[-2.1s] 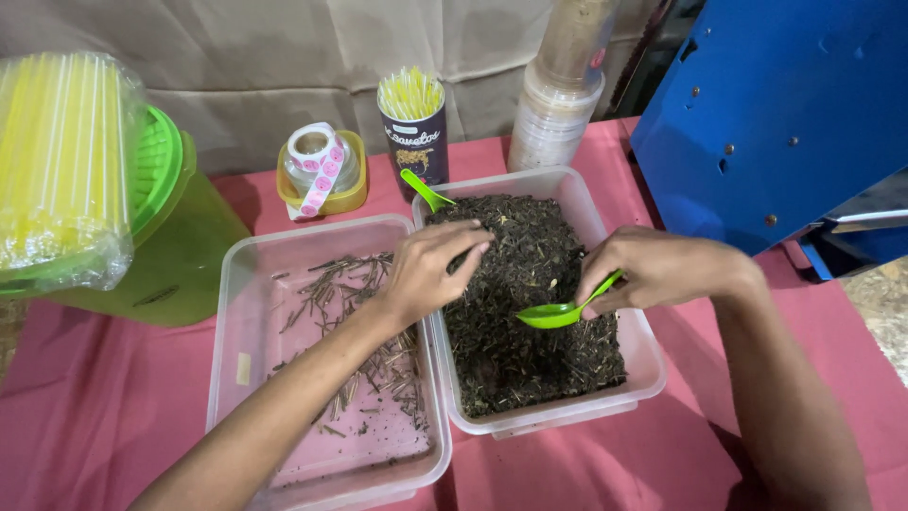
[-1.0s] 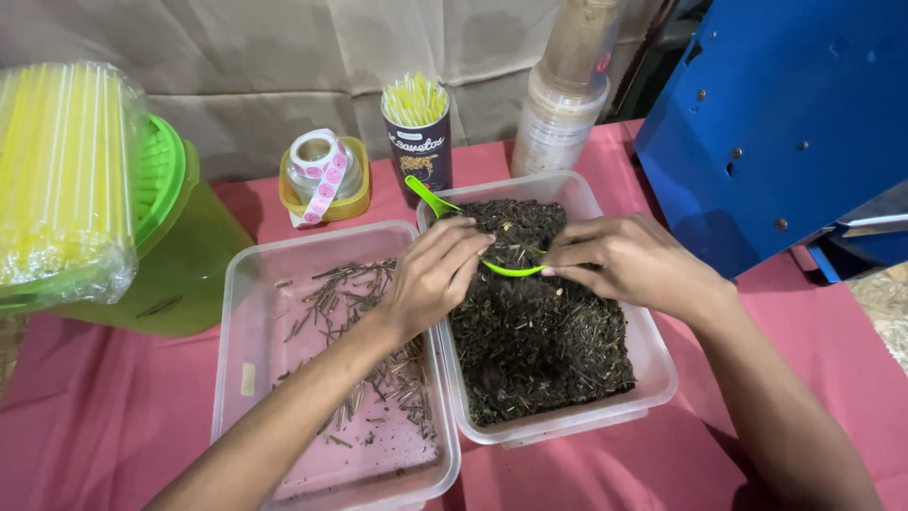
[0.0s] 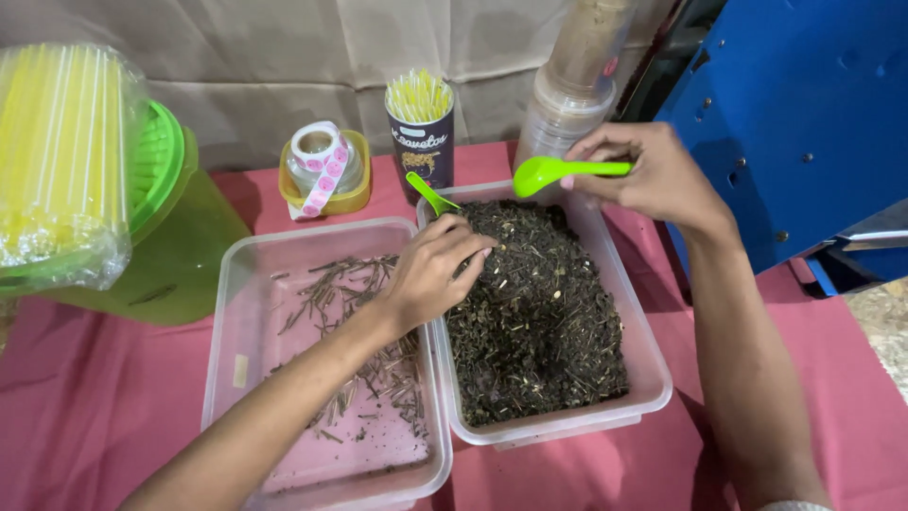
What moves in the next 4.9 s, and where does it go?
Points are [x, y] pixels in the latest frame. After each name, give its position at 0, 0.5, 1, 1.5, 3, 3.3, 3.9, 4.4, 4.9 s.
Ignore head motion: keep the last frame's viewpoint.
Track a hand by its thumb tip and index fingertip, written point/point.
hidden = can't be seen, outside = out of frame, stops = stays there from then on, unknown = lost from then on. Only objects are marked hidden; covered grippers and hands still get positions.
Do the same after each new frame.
green plastic spoon: [559, 170] [552, 192] [562, 207] [554, 207] [552, 230] [551, 230] [549, 232] [550, 230] [545, 236]
left hand: [483, 250]/[490, 249] [485, 253]/[489, 250] [494, 231]/[497, 228] [493, 268]/[486, 268] [502, 263]/[509, 261] [503, 265]/[508, 264] [500, 256]/[506, 252] [502, 264]/[504, 260] [502, 263]/[507, 260]
right hand: [566, 186]/[565, 159] [551, 158]/[556, 156] [562, 176]/[565, 163] [547, 183]/[546, 173] [556, 193]/[552, 186] [555, 193]/[548, 185] [553, 196]/[546, 191] [554, 194]/[549, 188] [544, 200]/[540, 192]

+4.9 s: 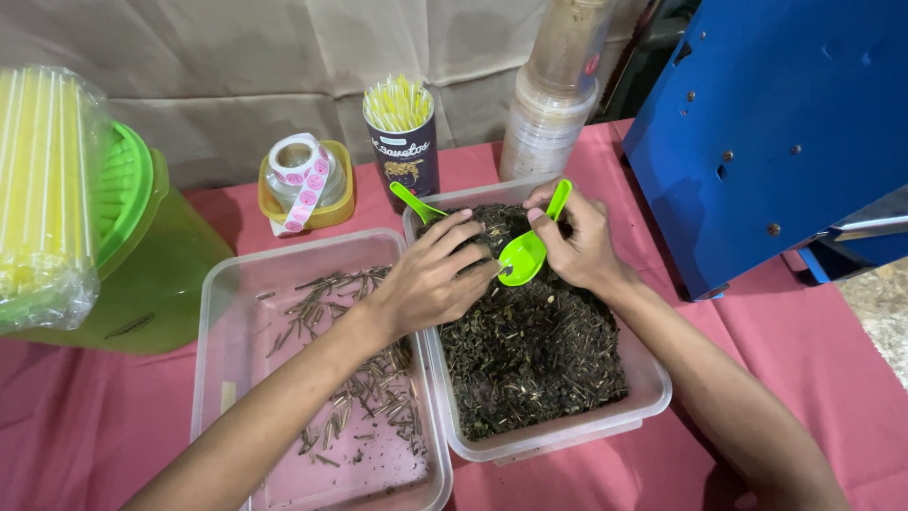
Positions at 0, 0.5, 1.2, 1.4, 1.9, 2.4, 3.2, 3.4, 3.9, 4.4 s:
green plastic spoon: [533, 243] [534, 238] [537, 236] [538, 234] [541, 232] [540, 231] [452, 255] [406, 277] [456, 244] [544, 217]
thin pale tea stem: hidden hidden hidden [507, 269] [508, 265] [507, 265] [414, 281] hidden hidden hidden
left hand: [491, 273]/[496, 270] [501, 279]/[501, 276] [495, 278]/[502, 277] [500, 280]/[506, 277] [497, 280]/[503, 263] [493, 274]/[505, 267] [398, 296]/[399, 286] [359, 327]/[353, 329] [414, 291]/[409, 280] [462, 257]/[445, 257]
right hand: [531, 206]/[525, 198] [533, 203]/[526, 195] [540, 198]/[533, 190] [540, 198]/[533, 189] [546, 194]/[539, 186] [545, 195]/[538, 187] [437, 230]/[422, 188] [390, 253]/[368, 215] [446, 231]/[472, 233] [533, 198]/[556, 198]

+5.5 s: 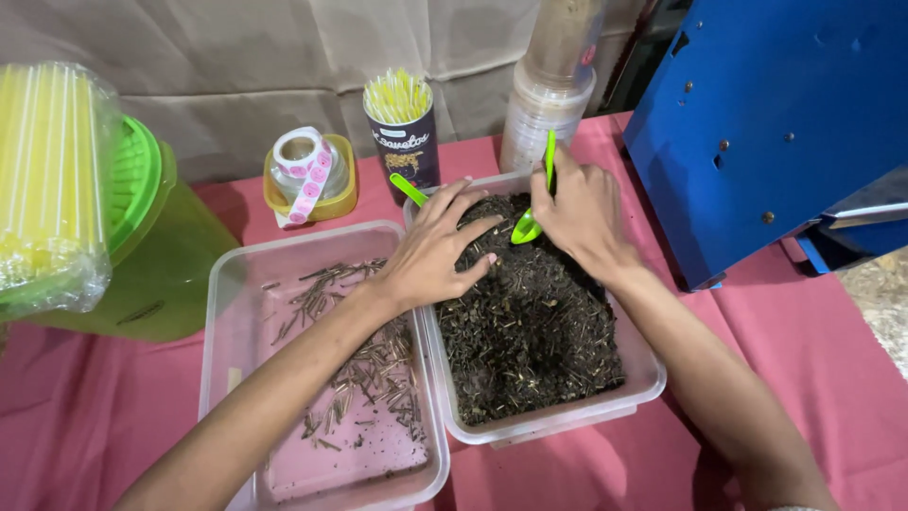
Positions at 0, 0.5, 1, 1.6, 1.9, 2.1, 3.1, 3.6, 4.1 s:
green plastic spoon: [536, 207] [533, 213] [532, 212] [535, 213] [536, 215] [535, 216] [499, 216] [428, 270] [499, 228]
thin pale tea stem: hidden hidden [509, 233] [507, 236] [507, 247] [506, 246] [469, 265] hidden hidden
left hand: [491, 260]/[498, 225] [487, 263]/[498, 235] [488, 263]/[499, 240] [495, 266]/[506, 240] [496, 263]/[505, 253] [496, 262]/[507, 251] [463, 269]/[468, 261] [369, 324]/[373, 314] [445, 273]/[441, 258]
right hand: [533, 175]/[544, 183] [528, 184]/[537, 189] [533, 179]/[535, 186] [540, 179]/[538, 189] [542, 180]/[541, 191] [540, 179]/[539, 192] [502, 183]/[503, 188] [425, 241]/[423, 241] [497, 208]/[513, 215]

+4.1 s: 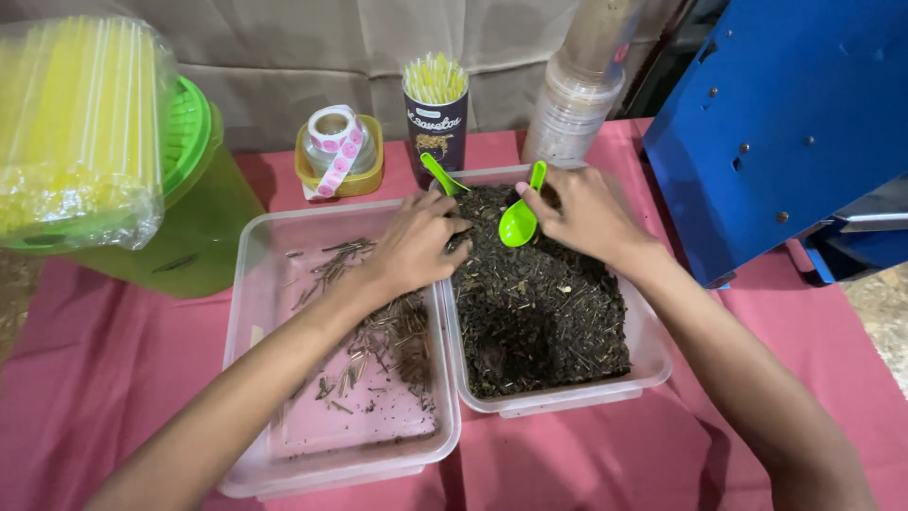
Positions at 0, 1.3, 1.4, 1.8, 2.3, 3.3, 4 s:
green plastic spoon: [524, 210] [541, 171] [546, 172] [545, 179] [541, 188] [548, 203] [530, 198]
left hand: [466, 250]/[463, 237] [475, 234]/[487, 228] [478, 242]/[485, 232] [465, 242]/[462, 234] [472, 246]/[467, 238] [478, 243]/[472, 239] [479, 241]/[476, 237]
right hand: [523, 190]/[538, 198] [553, 159]/[558, 169] [558, 159]/[562, 167] [556, 156]/[552, 168] [550, 168]/[549, 178] [556, 179]/[563, 192] [534, 183]/[538, 190]

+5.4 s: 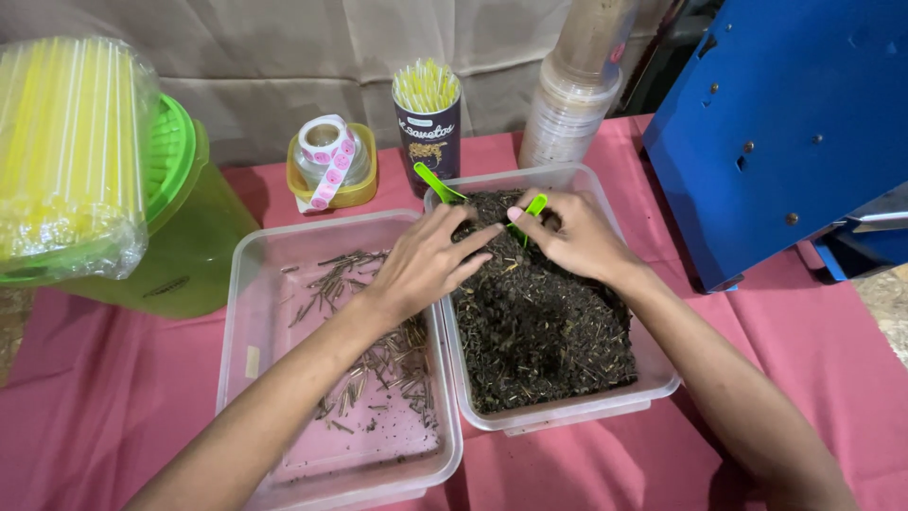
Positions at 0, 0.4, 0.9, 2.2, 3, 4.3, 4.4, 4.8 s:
green plastic spoon: [526, 220] [526, 215] [565, 180] [577, 174] [554, 192] [607, 287] [602, 285] [591, 259]
left hand: [487, 255]/[492, 236] [483, 256]/[487, 245] [482, 248]/[485, 240] [473, 248]/[480, 242] [470, 240]/[482, 230] [468, 245]/[474, 241] stops
right hand: [514, 217]/[513, 223] [518, 206]/[518, 214] [571, 174]/[571, 173] [584, 170]/[583, 167] [545, 195]/[537, 198] [578, 283]/[618, 291] [577, 281]/[612, 289] [567, 255]/[600, 268]

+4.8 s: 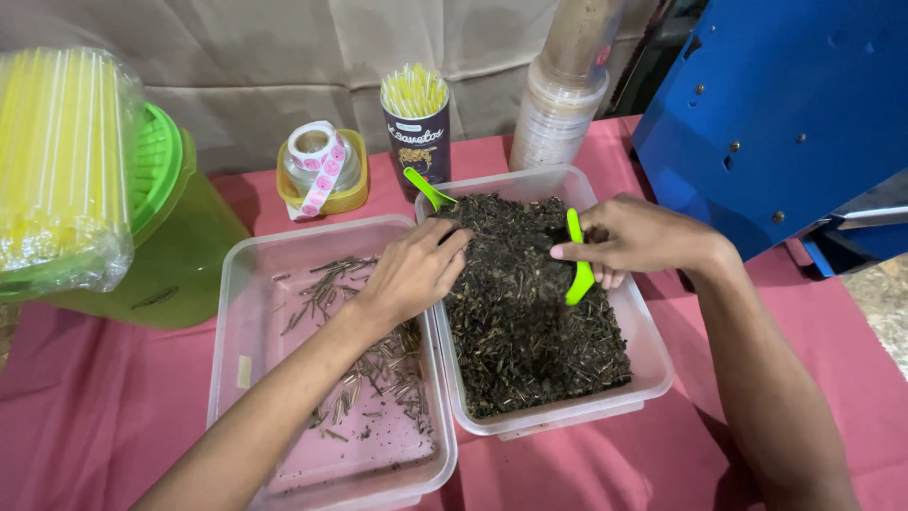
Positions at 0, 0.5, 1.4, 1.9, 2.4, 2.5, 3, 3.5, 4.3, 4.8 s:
green plastic spoon: [580, 261] [560, 219] [598, 238] [558, 235] [557, 207] [559, 212] [556, 226] [543, 225] [535, 221] [534, 228]
left hand: [459, 252]/[467, 245] [460, 250]/[464, 244] [460, 249]/[466, 237] [458, 247]/[469, 239] [460, 249]/[475, 236] [460, 249]/[473, 237] [457, 248]/[472, 240] [456, 251]/[473, 240] [475, 256]/[486, 232] [480, 265]/[487, 244]
right hand: [557, 258]/[590, 270] [554, 225]/[557, 222] [577, 230]/[625, 242] [548, 229]/[563, 236] [562, 197]/[554, 172] [573, 193]/[567, 162] [560, 198]/[556, 182] [546, 202]/[545, 188] [538, 201]/[530, 190] [542, 203]/[529, 194]

